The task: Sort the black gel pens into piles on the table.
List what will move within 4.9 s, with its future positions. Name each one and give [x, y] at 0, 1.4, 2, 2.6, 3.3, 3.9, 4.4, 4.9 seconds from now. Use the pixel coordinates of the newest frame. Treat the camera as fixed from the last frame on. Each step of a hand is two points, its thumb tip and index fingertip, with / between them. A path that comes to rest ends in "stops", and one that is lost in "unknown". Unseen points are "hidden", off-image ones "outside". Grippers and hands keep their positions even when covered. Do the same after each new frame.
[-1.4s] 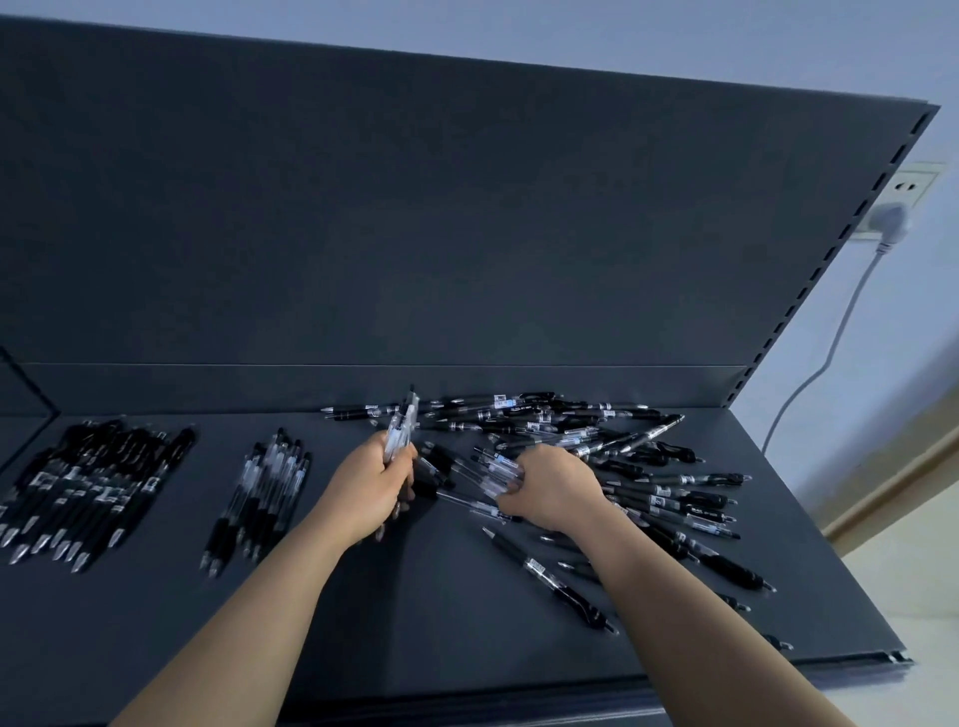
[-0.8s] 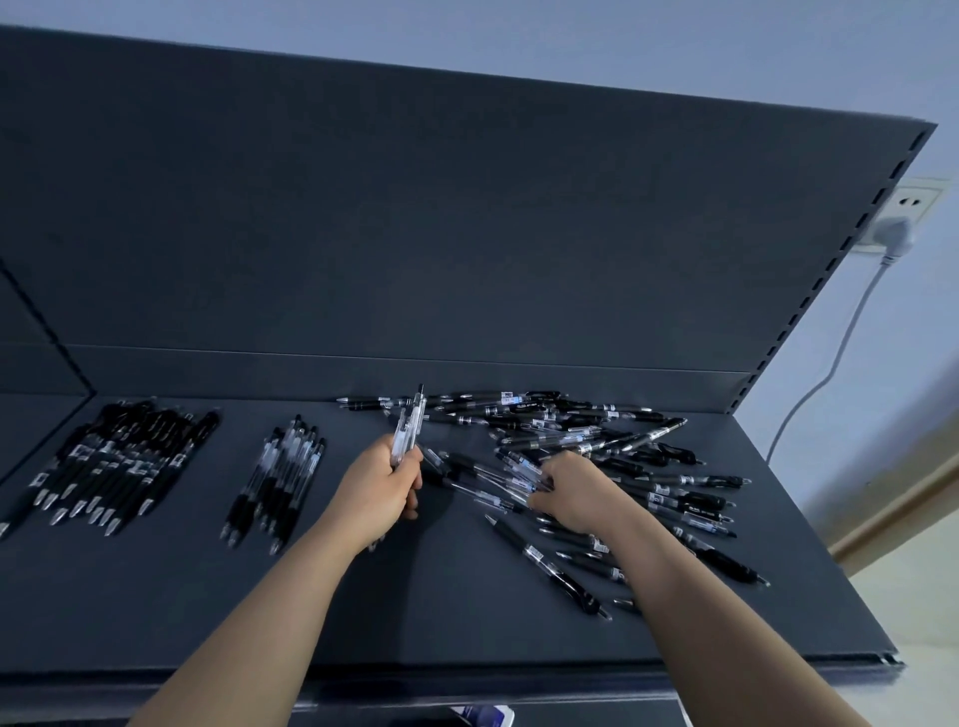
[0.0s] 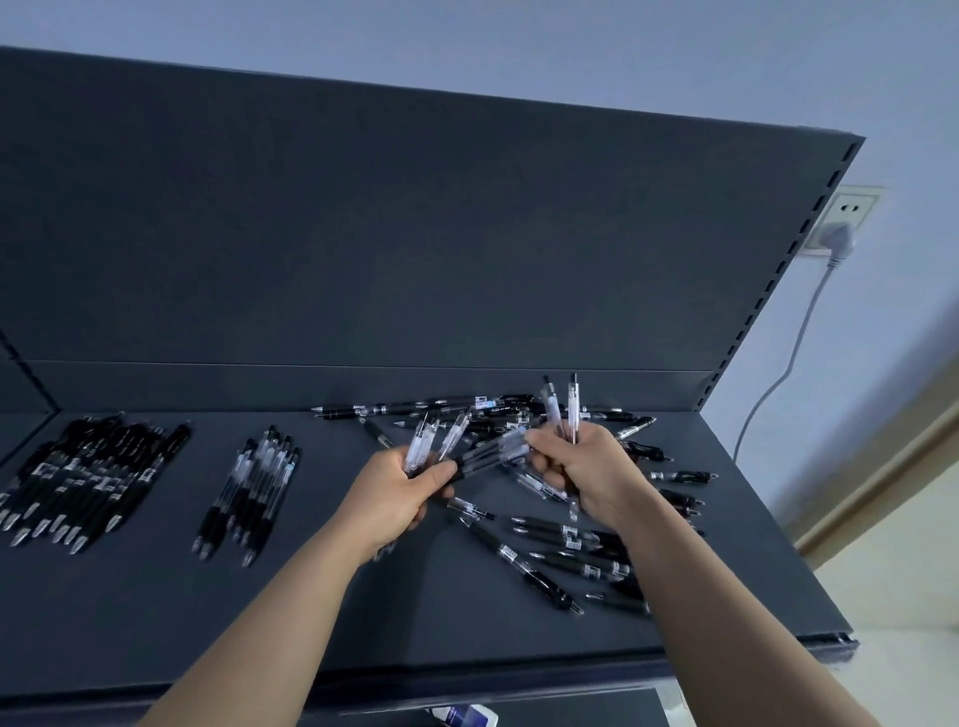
bunch of clear gel pens: [424, 456] [228, 493] hidden hidden hidden hidden hidden hidden
bunch of clear gel pens: [560, 427] [293, 496] hidden hidden hidden hidden hidden hidden
pile of clear gel pens: [250, 493] [249, 491] [258, 494] [258, 494] [270, 493] stops
bunch of clear gel pens: hidden hidden hidden hidden hidden [438, 456] [530, 433] [478, 429]
left hand: [450, 463]/[447, 473] [228, 474]/[228, 464] [246, 488]/[228, 495] [248, 476]/[236, 471] [330, 447]/[335, 431] [428, 445]/[435, 443] [528, 446]/[517, 432] [467, 434]/[455, 448]
right hand: [524, 438]/[525, 453] [308, 483]/[309, 506] [297, 459]/[322, 449] [311, 480]/[313, 502] [402, 458]/[420, 446] [598, 461]/[565, 428] [603, 453]/[581, 451] [521, 488]/[543, 491]

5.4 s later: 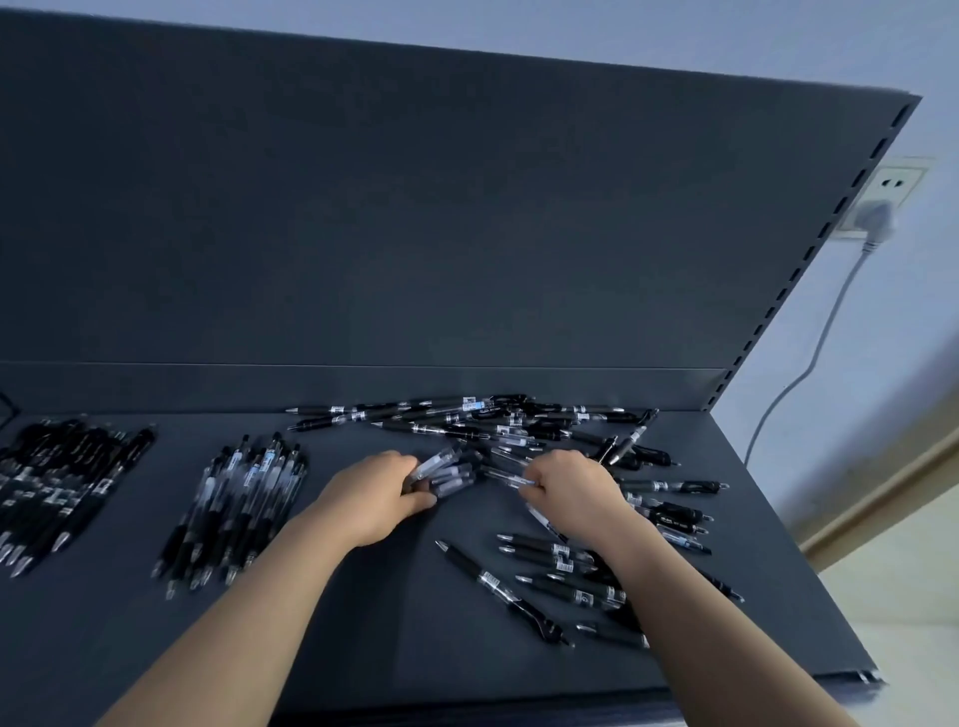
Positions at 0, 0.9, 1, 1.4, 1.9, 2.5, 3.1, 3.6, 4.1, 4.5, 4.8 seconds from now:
bunch of clear gel pens: [435, 472] [507, 464] [495, 459] [457, 442] [255, 457] [232, 496] hidden hidden hidden hidden hidden
pair of clear gel pens: [512, 480] [607, 487] [608, 486] [541, 476] [392, 508] [295, 517] hidden hidden hidden hidden hidden
bunch of black gel pens: hidden hidden hidden hidden hidden hidden hidden hidden [346, 411] [377, 411] [379, 407]
left hand: [436, 491]/[407, 492] [503, 484]/[491, 473] [492, 486]/[481, 479] [477, 461]/[474, 464] [276, 454]/[256, 490] [249, 476]/[207, 462] [201, 491]/[180, 473] [203, 490]/[185, 480] [313, 416]/[304, 391] [345, 418]/[357, 413] [359, 399]/[356, 410]
right hand: [527, 477]/[535, 487] [613, 441]/[610, 474] [610, 445]/[612, 484] [535, 440]/[545, 475] [398, 462]/[401, 487] [303, 492]/[320, 507] [291, 505]/[308, 523] [294, 505]/[306, 523] [422, 445]/[441, 421] [480, 419]/[469, 401] [493, 423]/[489, 417]

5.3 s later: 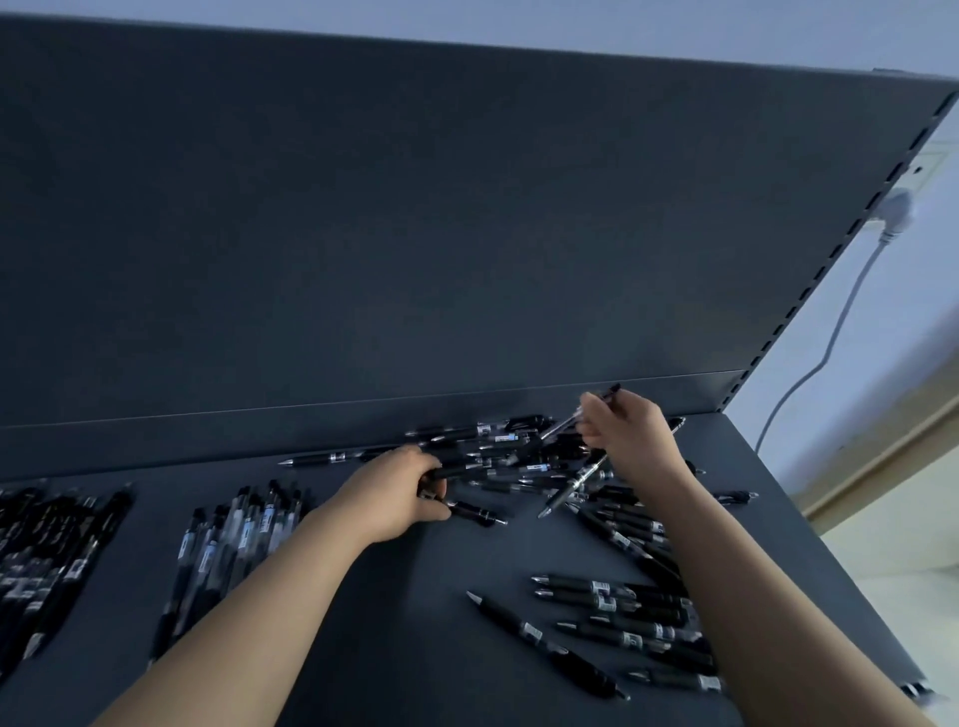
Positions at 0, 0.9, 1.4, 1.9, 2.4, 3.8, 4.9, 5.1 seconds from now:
bunch of black gel pens: [442, 480] [480, 455] [468, 430] [475, 441] [407, 436] [421, 515] [242, 604] [176, 605]
clear gel pen: [581, 415] [618, 450] [601, 439] [587, 435] [530, 431] [538, 543] [442, 601] [405, 582]
black gel pen: [545, 643] [545, 643] [545, 643] [545, 643] [545, 643] [545, 643] [382, 602] [359, 589]
left hand: [452, 510]/[441, 497] [490, 473]/[460, 465] [457, 451]/[456, 413] [477, 454]/[445, 446] [413, 456]/[401, 468] [430, 541]/[400, 543] [280, 610]/[279, 617] [210, 623]/[222, 608]
right hand: [585, 396]/[582, 418] [602, 445]/[621, 469] [589, 444]/[592, 425] [581, 433]/[581, 442] [527, 437]/[533, 444] [517, 594]/[531, 577] [394, 611]/[408, 607] [366, 597]/[395, 601]

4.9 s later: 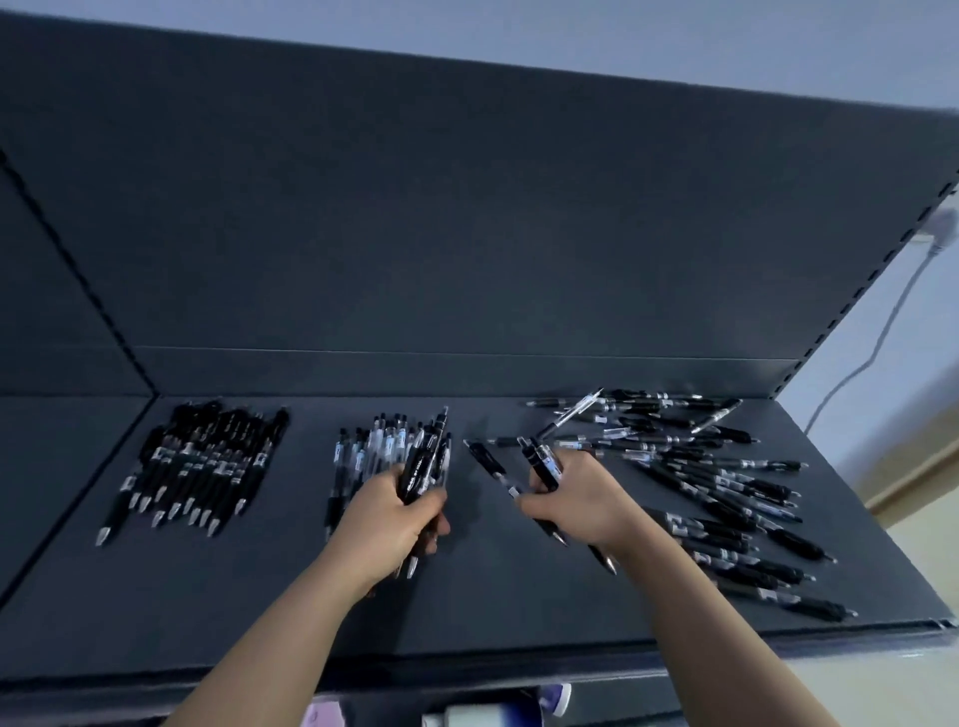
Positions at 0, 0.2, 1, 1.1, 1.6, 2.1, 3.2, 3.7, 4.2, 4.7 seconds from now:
pile of clear gel pens: [372, 468] [372, 468] [372, 468] [372, 468] [372, 468] [372, 468] [372, 468] [388, 482] [399, 482] [376, 484]
bunch of black gel pens: [420, 477] [374, 471] [187, 436] [184, 436] [159, 465] [165, 467] hidden hidden hidden hidden
clear gel pen: [562, 495] [529, 482] [256, 467] [251, 466] [252, 457] [274, 459] [339, 449] [425, 487] [447, 496] hidden
black gel pen: [515, 492] [493, 484] [256, 491] [248, 490] [240, 459] [254, 463] hidden hidden hidden hidden
left hand: [442, 487]/[437, 496] [390, 491]/[397, 483] [181, 441]/[167, 445] [185, 438]/[163, 435] [165, 439]/[144, 425] [183, 446]/[140, 413] [214, 429]/[199, 394] [358, 466]/[336, 439] [381, 447]/[348, 420] [527, 428]/[518, 403]
right hand: [523, 501]/[536, 496] [498, 491]/[521, 496] [218, 463]/[226, 463] [217, 455]/[222, 462] [237, 436]/[241, 433] [272, 428]/[267, 439] [339, 406]/[330, 433] [416, 448]/[432, 471] [444, 451]/[456, 458] [620, 463]/[614, 442]

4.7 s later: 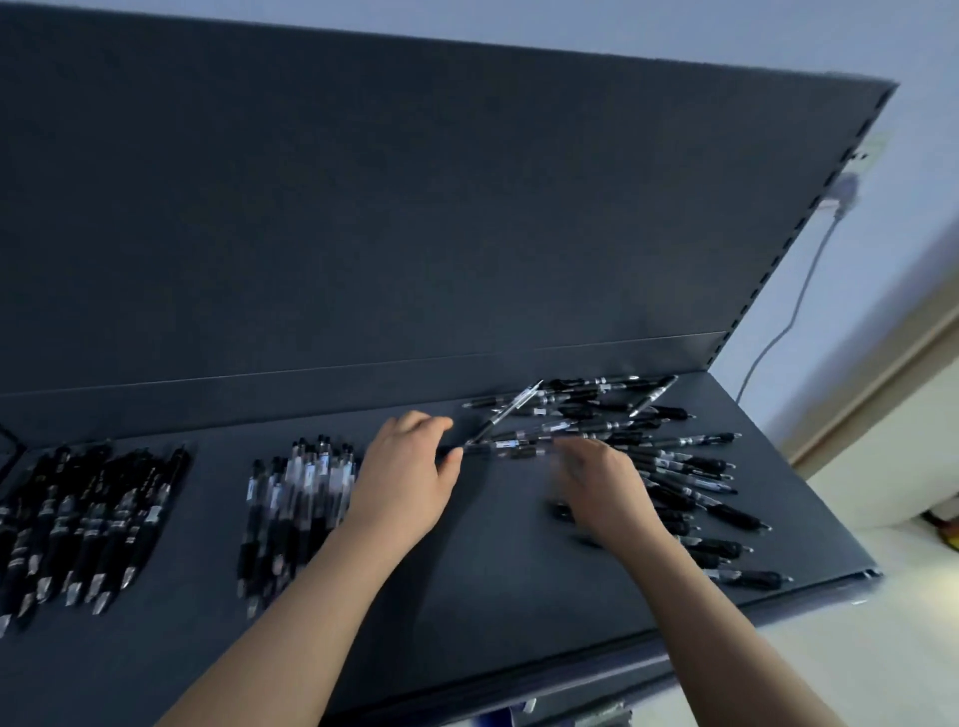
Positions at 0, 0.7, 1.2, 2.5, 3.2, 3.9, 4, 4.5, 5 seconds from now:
pile of clear gel pens: [297, 513] [297, 513] [297, 513] [297, 513] [297, 513] [297, 513] [297, 513] [338, 513] [325, 511]
bunch of clear gel pens: [494, 427] [509, 409] [534, 407] [558, 420] [614, 465] [513, 456] [466, 464] [286, 483] [276, 513]
clear gel pen: hidden [551, 455] [617, 398] [683, 389] [700, 482] [609, 460] [570, 466] [378, 503] [378, 512]
left hand: [457, 439]/[448, 412] [489, 424]/[491, 418] [531, 429]/[519, 423] [558, 430]/[537, 451] [623, 491]/[605, 494] [521, 463]/[517, 487] [473, 469]/[469, 498] [291, 492]/[264, 487] [283, 499]/[255, 491]
right hand: [559, 462]/[553, 439] [557, 451]/[545, 441] [628, 399]/[615, 392] [687, 405]/[716, 427] [710, 501]/[714, 498] [603, 453]/[603, 469] [561, 459]/[565, 475] [378, 498]/[383, 492] [371, 500]/[385, 468]

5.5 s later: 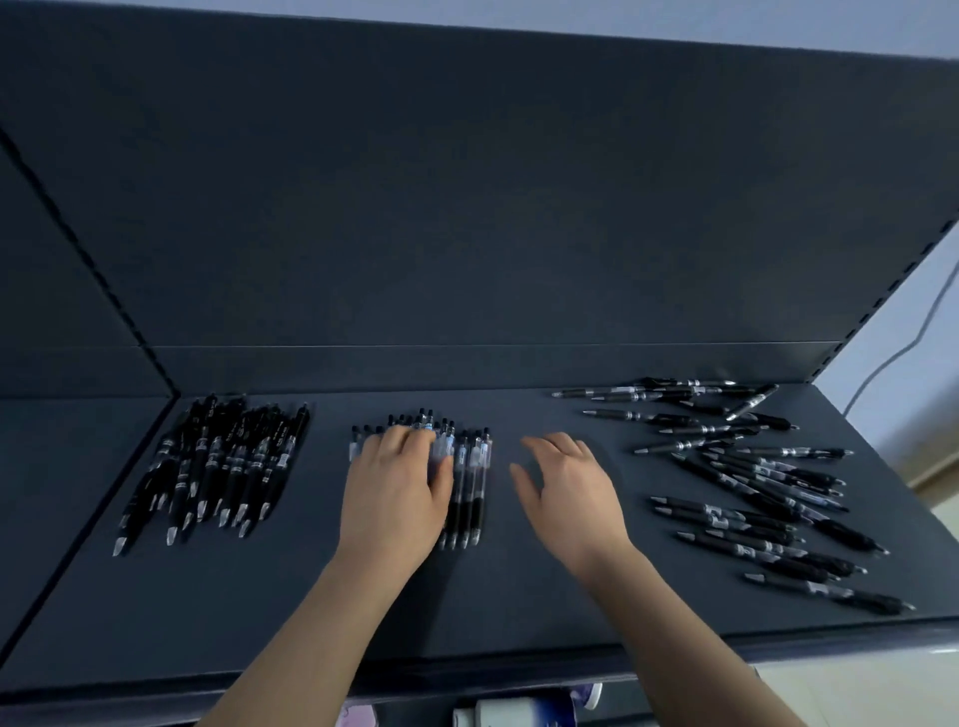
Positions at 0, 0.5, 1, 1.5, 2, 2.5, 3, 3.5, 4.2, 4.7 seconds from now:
bunch of black gel pens: [742, 535] [742, 535] [769, 531] [755, 518] [730, 514] [727, 492] [716, 502] [721, 472] [709, 465] [579, 460]
black gel pen: [827, 592] [827, 592] [817, 571] [852, 578] [876, 594] [888, 589] [892, 575] [886, 518] outside [757, 455]
left hand: [444, 459]/[431, 441] [692, 530]/[689, 507] [774, 549]/[765, 534] [783, 532]/[753, 527] [748, 522]/[730, 497] [752, 494]/[727, 494] [726, 510]/[711, 496] [747, 496]/[718, 484] [732, 489]/[701, 483] [612, 449]/[608, 462]
right hand: [518, 457]/[523, 428] [761, 567]/[763, 540] [850, 571]/[817, 536] [851, 554]/[852, 572] [863, 567]/[883, 584] [877, 571]/[880, 538] [899, 536]/[887, 506] [857, 529]/[864, 529] [921, 482]/[908, 482] [728, 410]/[716, 423]

